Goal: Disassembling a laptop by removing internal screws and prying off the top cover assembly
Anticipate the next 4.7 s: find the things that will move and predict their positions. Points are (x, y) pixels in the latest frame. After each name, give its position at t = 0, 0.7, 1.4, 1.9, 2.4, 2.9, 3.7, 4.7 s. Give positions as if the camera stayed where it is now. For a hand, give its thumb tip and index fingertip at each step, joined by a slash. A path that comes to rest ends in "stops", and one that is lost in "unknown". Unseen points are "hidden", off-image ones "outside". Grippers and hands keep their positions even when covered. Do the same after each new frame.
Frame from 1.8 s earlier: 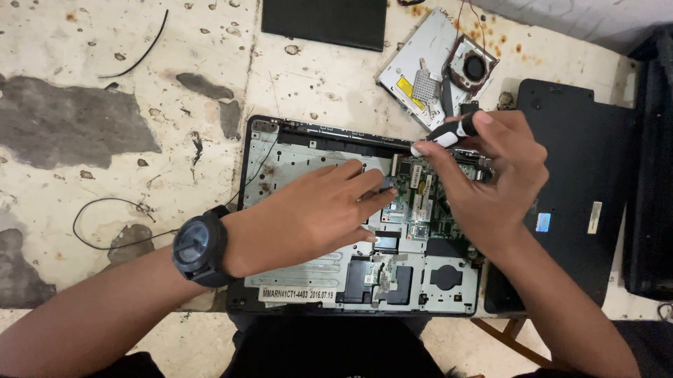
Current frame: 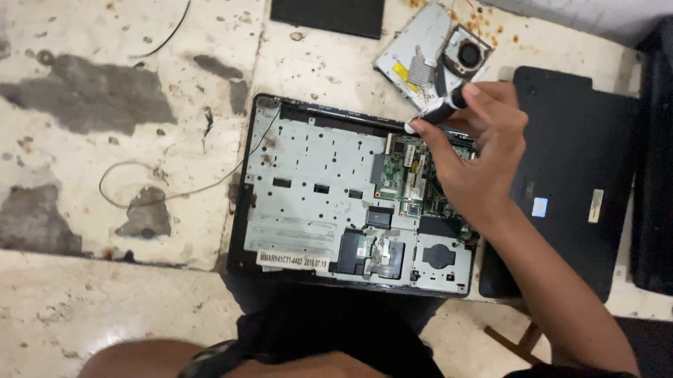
black and white screwdriver: (437, 109) (434, 111) (437, 110) (434, 105) (434, 110) (436, 108) (455, 103) (607, 221)
left hand: outside/(467, 370) (373, 188)/(386, 145) (370, 191)/(387, 146) (369, 191)/(386, 147) (369, 192)/(385, 147) (368, 189)/(383, 147) (368, 179)/(382, 147) (287, 54)/(289, 49)
right hand: (420, 125)/(469, 95) (415, 122)/(457, 88) (421, 124)/(471, 89) (423, 121)/(464, 87) (421, 122)/(466, 90) (421, 126)/(470, 92) (432, 119)/(498, 88) (585, 221)/outside

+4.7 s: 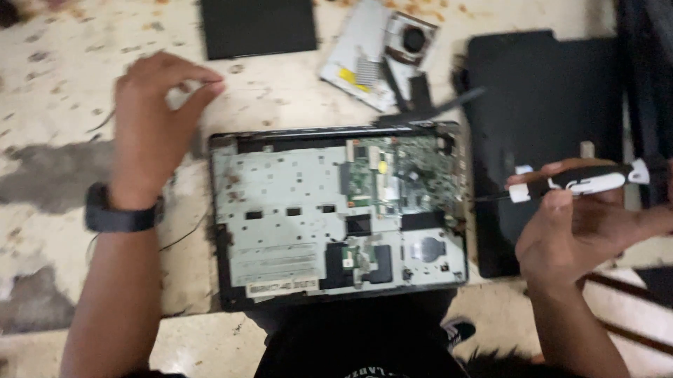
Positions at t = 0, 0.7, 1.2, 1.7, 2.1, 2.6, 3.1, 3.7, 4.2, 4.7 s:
black and white screwdriver: (578, 182) (587, 187) (495, 155) (457, 141) (460, 141) (452, 147) (450, 144) (458, 142) (455, 144) (464, 134)
left hand: (220, 87)/(219, 83) (225, 80)/(227, 68) (396, 185)/(397, 165) (414, 191)/(417, 170) (409, 191)/(413, 172) (403, 191)/(407, 171) stops
right hand: (558, 185)/(661, 177) (575, 190)/(667, 158) (477, 163)/(483, 125) (446, 144)/(441, 130) (443, 143)/(440, 130) (454, 149)/(444, 130) (471, 150)/(442, 130) (449, 140)/(437, 129) (454, 148)/(439, 127) (442, 125)/(438, 125)

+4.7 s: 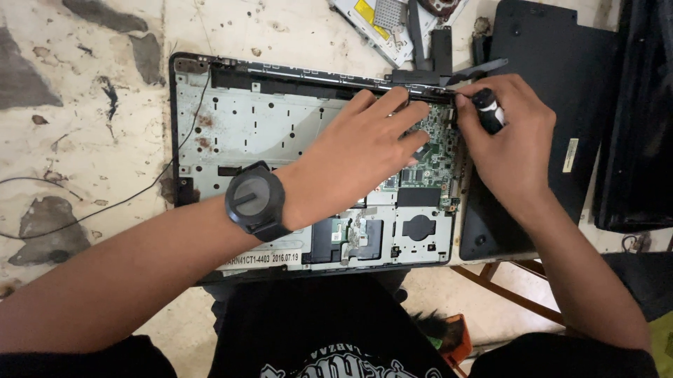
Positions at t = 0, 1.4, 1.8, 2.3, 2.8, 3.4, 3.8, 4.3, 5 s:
black and white screwdriver: (489, 110) (628, 103) (591, 63) (564, 58) (535, 75) (533, 75) (538, 71) stops
left hand: (405, 161)/(414, 140) (417, 161)/(429, 140) stops
right hand: (467, 97)/(462, 95) (622, 108)/(614, 86) (575, 73)/(654, 27) (549, 61)/(624, 22) (502, 86)/(583, 49) (506, 91)/(581, 44) (530, 85)/(579, 38) (536, 82)/(577, 44) (526, 85)/(577, 41)

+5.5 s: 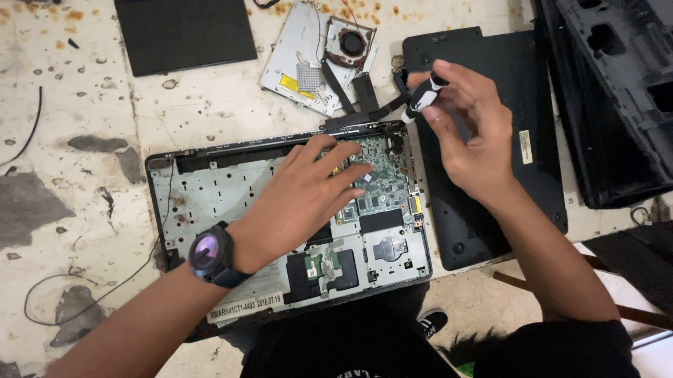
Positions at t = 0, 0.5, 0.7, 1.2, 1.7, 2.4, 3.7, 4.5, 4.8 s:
black and white screwdriver: (423, 98) (425, 94) (431, 98) (428, 101) (430, 97) (425, 97) (475, 134) (378, 131) (134, 138)
left hand: (359, 195)/(367, 171) (358, 195)/(367, 170) (356, 194)/(366, 169) (357, 195)/(367, 170) (359, 194)/(367, 171) (356, 196)/(368, 170) (217, 92)/(213, 100) (118, 124)/(120, 122) (142, 196)/(134, 170)
right hand: (424, 108)/(439, 69) (426, 109)/(448, 60) (420, 115)/(454, 71) (413, 117)/(448, 75) (419, 115)/(451, 68) (413, 117)/(447, 69) (457, 139)/(480, 154) (364, 137)/(394, 129) (146, 143)/(122, 107)

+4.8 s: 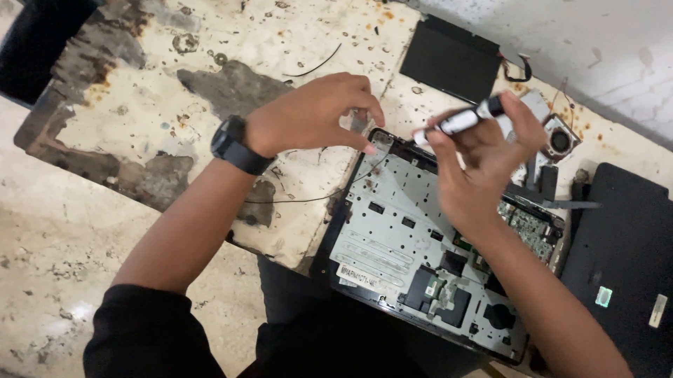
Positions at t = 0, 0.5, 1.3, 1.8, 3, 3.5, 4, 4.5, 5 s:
black and white screwdriver: (459, 121) (429, 104) (412, 119) (406, 107) (412, 113) (413, 111) (408, 107) (403, 107) (408, 108)
left hand: (374, 154)/(377, 133) (369, 162)/(373, 134) (369, 161)/(371, 135) (395, 135)/(405, 109) (409, 143)/(403, 130) (407, 142)/(401, 125) (406, 143)/(395, 123) (410, 148)/(380, 127) (408, 143)/(390, 123)
right hand: (439, 126)/(508, 105) (413, 110)/(462, 83) (393, 120)/(428, 92) (401, 114)/(421, 87) (420, 109)/(413, 86) (405, 128)/(406, 98) (401, 124)/(415, 90) (394, 132)/(405, 97) (390, 130)/(406, 99)

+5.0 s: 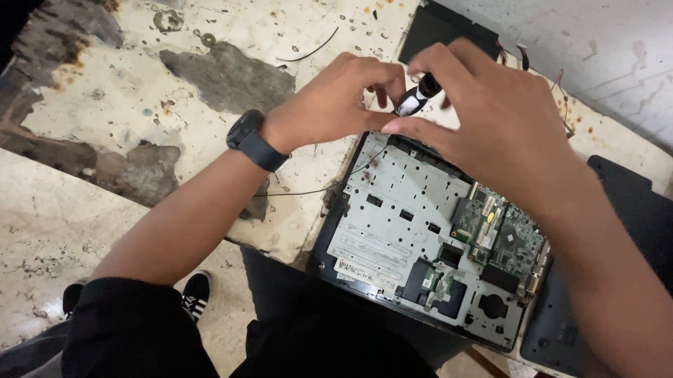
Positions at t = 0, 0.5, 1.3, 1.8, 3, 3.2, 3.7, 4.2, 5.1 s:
black and white screwdriver: (415, 98) (417, 97) (576, 149) (664, 337) (571, 296) (571, 304) (575, 313) outside (547, 318)
green laptop motherboard with black underside: (498, 229) (498, 229) (498, 229) (498, 229) (498, 229) (502, 235) (493, 232) (557, 182) (561, 150)
left hand: (413, 134)/(395, 113) (410, 142)/(384, 135) (407, 102)/(412, 99) (422, 86)/(439, 75) (468, 252)/(480, 200) (477, 245)/(483, 205) (459, 233)/(493, 201) (542, 183)/(534, 163) (363, 300)/(392, 248)
right hand: (397, 120)/(414, 88) (402, 120)/(401, 73) (560, 146)/(608, 123) outside/(656, 303) (509, 304)/(549, 285) (511, 305)/(550, 289) (527, 311)/(543, 292) (655, 210)/(657, 210) (493, 333)/(528, 284)

